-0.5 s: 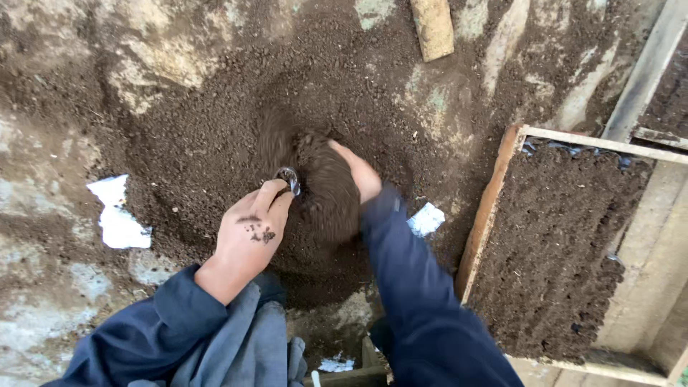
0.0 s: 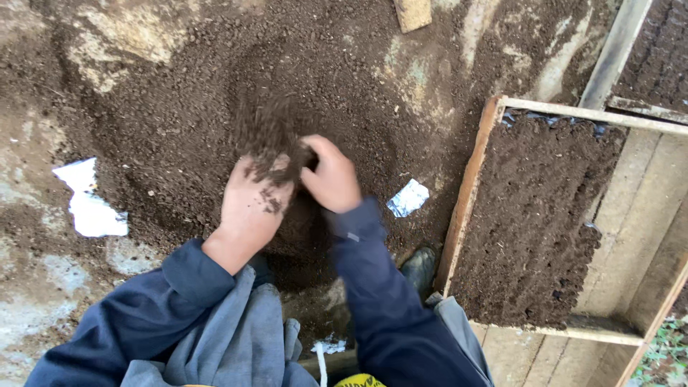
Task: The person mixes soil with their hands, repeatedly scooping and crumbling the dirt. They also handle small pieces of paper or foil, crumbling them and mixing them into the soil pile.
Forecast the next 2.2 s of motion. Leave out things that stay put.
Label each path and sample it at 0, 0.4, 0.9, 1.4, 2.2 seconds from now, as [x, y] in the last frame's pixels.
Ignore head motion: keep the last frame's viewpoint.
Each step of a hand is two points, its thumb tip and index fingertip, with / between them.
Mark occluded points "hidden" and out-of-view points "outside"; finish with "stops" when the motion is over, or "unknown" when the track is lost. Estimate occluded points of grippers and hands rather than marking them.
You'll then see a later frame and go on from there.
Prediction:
small foil seedling pouch: [279, 165] [285, 171] [294, 177] [295, 179] [584, 228]
left hand: [283, 182]/[287, 175] [295, 196]/[293, 194] [279, 187]/[275, 189] [276, 144]/[301, 149] [382, 183]/[382, 179]
right hand: [305, 168]/[304, 145] [315, 187]/[312, 153] [312, 170]/[305, 149] [308, 191]/[305, 180] [591, 234]/[582, 213]

